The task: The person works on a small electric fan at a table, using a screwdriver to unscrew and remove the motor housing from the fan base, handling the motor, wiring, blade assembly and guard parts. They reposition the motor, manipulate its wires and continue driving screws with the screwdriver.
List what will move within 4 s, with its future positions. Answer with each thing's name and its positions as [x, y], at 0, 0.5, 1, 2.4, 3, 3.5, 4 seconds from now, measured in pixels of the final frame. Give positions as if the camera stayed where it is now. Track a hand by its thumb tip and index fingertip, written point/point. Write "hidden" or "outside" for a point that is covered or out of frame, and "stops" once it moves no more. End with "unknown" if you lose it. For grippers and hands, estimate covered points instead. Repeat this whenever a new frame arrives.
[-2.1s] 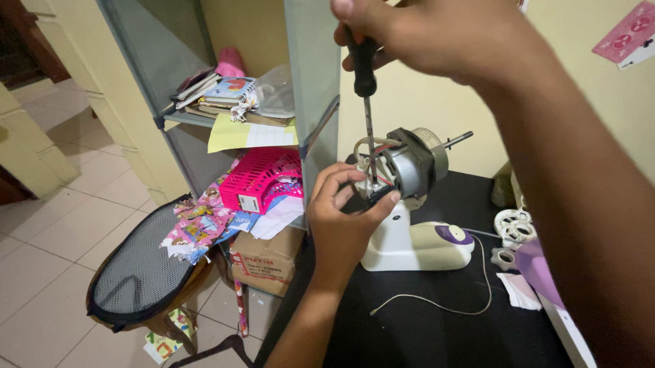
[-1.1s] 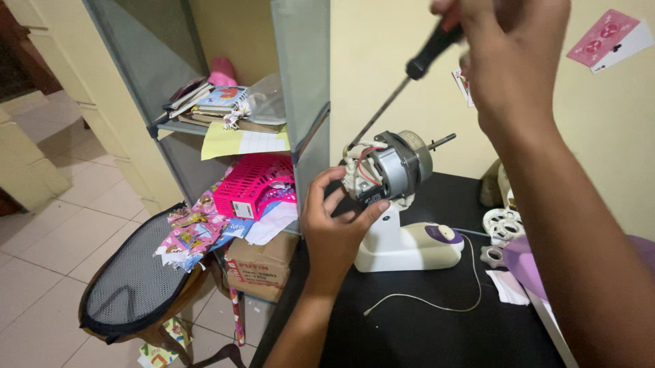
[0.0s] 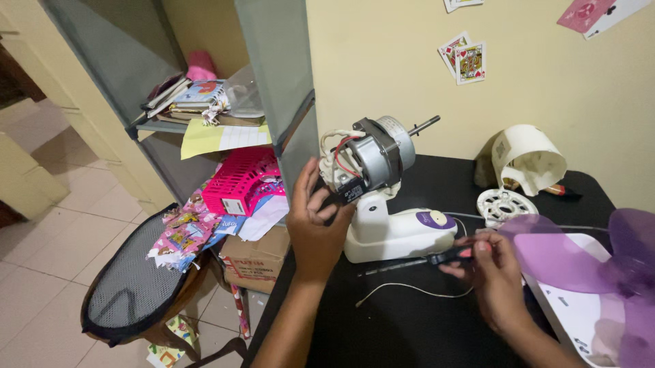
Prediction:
black and red screwdriver: [430, 260] [406, 270] [399, 279] stops
white fan base with exposed motor: [381, 188] [378, 188] [378, 190] [394, 177] [389, 176] [392, 178] [389, 169]
left hand: [353, 205]/[313, 160] [350, 204]/[312, 161] [357, 206]/[321, 168] [377, 217]/[366, 202] [371, 222]/[361, 206] [380, 231]/[365, 196] [381, 229]/[364, 194]
right hand: [481, 241]/[472, 238] [437, 277]/[434, 266] [414, 271]/[424, 231] [374, 240]/[384, 193] [391, 221]/[429, 155] [378, 188]/[403, 127] [379, 175]/[397, 110]

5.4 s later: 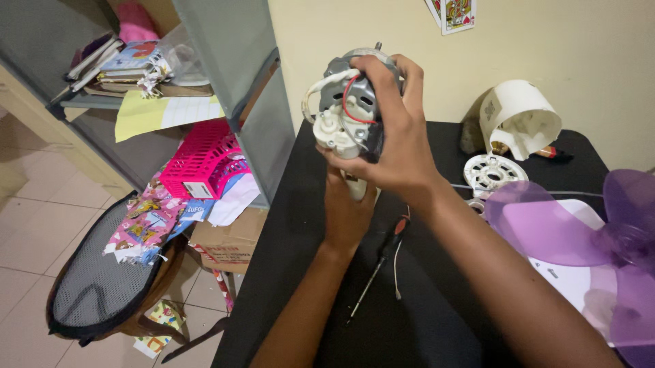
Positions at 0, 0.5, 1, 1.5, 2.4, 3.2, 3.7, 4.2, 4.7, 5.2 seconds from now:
white fan base with exposed motor: [356, 128] [359, 141] [349, 148] [345, 147] [344, 149] [343, 147] [341, 149] [342, 149] [344, 147] [349, 146]
left hand: [375, 175]/[348, 150] [374, 179]/[348, 153] [359, 194]/[355, 179] [316, 179]/[288, 137] [315, 156]/[310, 149] [310, 152]/[308, 144] [310, 151]/[305, 138] [324, 166]/[294, 137] [363, 171]/[303, 138] [359, 161]/[305, 139]
right hand: [329, 152]/[362, 67] [365, 189]/[412, 59] [360, 154]/[353, 135] [355, 151]/[360, 123] [355, 158]/[351, 136] [358, 164]/[353, 137] [356, 166]/[352, 138] [356, 164]/[352, 136] [357, 163]/[354, 140] [358, 160]/[354, 143]

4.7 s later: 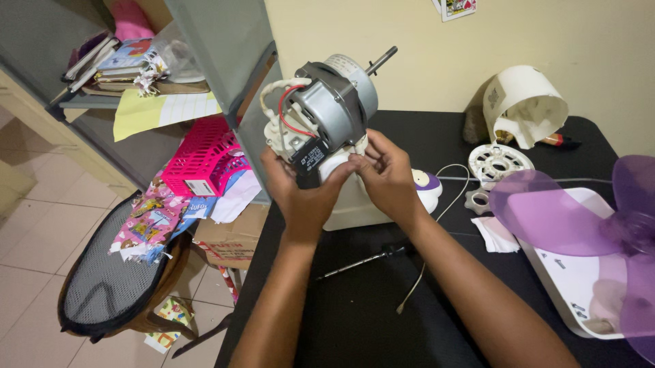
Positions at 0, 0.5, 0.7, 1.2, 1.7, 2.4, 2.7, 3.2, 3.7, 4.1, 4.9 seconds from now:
left hand: [354, 165]/[292, 133] [351, 155]/[293, 134] [346, 153]/[297, 137] [345, 157]/[323, 149] [331, 170]/[278, 139] [299, 152]/[270, 119] [297, 147]/[267, 115] [312, 153]/[270, 118] [311, 151]/[275, 117] [336, 156]/[295, 127] [311, 156]/[300, 131]

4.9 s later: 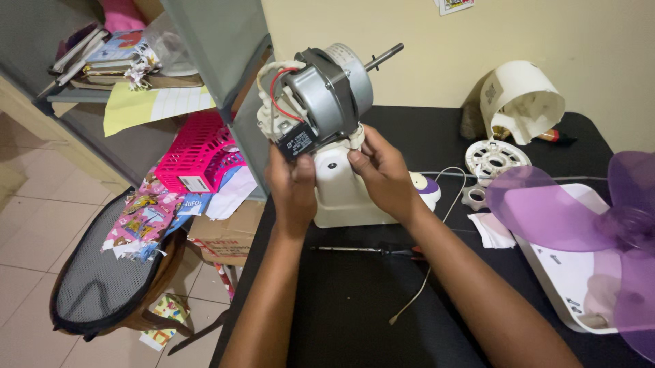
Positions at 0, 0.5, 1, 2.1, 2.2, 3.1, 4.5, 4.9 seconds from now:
black and red screwdriver: [380, 250] [380, 250] [381, 250] [438, 191] [440, 193] [442, 191] [443, 195] [449, 182]
white fan base with exposed motor: [332, 136] [335, 134] [341, 133] stops
left hand: [307, 153]/[295, 128] [340, 149]/[297, 118] [343, 147]/[283, 113] [344, 145]/[266, 112] [344, 145]/[268, 112] [350, 150]/[273, 109] [326, 145]/[285, 106] [327, 142]/[301, 112]
right hand: [349, 153]/[340, 128] [360, 160]/[371, 152] [403, 261]/[404, 238] [462, 219]/[455, 191] [463, 219]/[455, 192] [464, 226]/[462, 194] [472, 230]/[453, 213] [486, 211]/[501, 198]

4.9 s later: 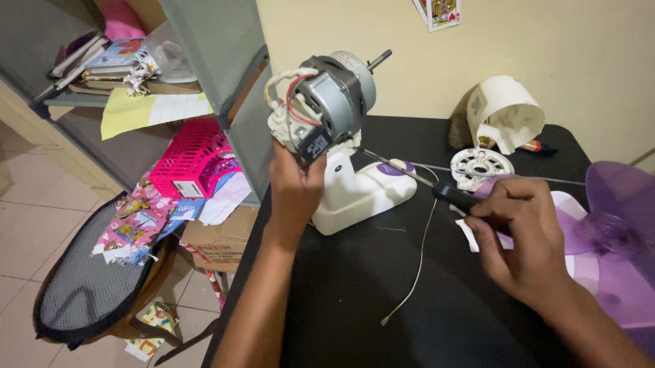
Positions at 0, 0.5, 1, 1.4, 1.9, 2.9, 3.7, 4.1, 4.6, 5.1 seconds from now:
left hand: [321, 149]/[297, 120] [327, 153]/[280, 109] [320, 162]/[280, 107] [337, 173]/[282, 106] [331, 161]/[283, 105] [331, 164]/[283, 109] [331, 162]/[290, 112] [323, 160]/[298, 124] [326, 159]/[314, 128] [329, 157]/[325, 131]
right hand: [471, 216]/[484, 204] [469, 221]/[475, 205] [481, 209]/[483, 191] [489, 207]/[493, 180] [474, 217]/[482, 188] [475, 214]/[477, 193] [467, 212]/[465, 190] stops

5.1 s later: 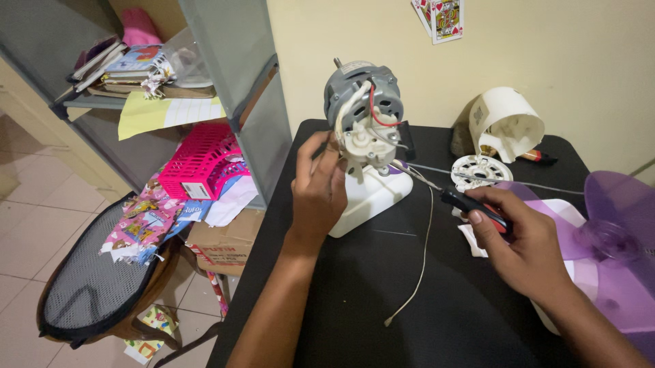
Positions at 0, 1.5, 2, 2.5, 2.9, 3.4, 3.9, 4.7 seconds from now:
white fan base with exposed motor: [362, 145] [370, 143] [371, 141] [372, 139] [372, 143] [370, 142] [369, 141] [374, 139]
left hand: [340, 160]/[338, 135] [360, 149]/[318, 108] [379, 138]/[357, 123] [365, 143]/[358, 131] [361, 160]/[352, 131] [360, 159]/[349, 127] [359, 160]/[346, 125] [362, 156]/[337, 124]
right hand: [472, 217]/[471, 196] [474, 217]/[473, 196] [472, 218]/[470, 197] [461, 226]/[461, 203] [465, 229]/[461, 213] [473, 226]/[483, 215] [469, 224]/[476, 211] [493, 203]/[489, 191]

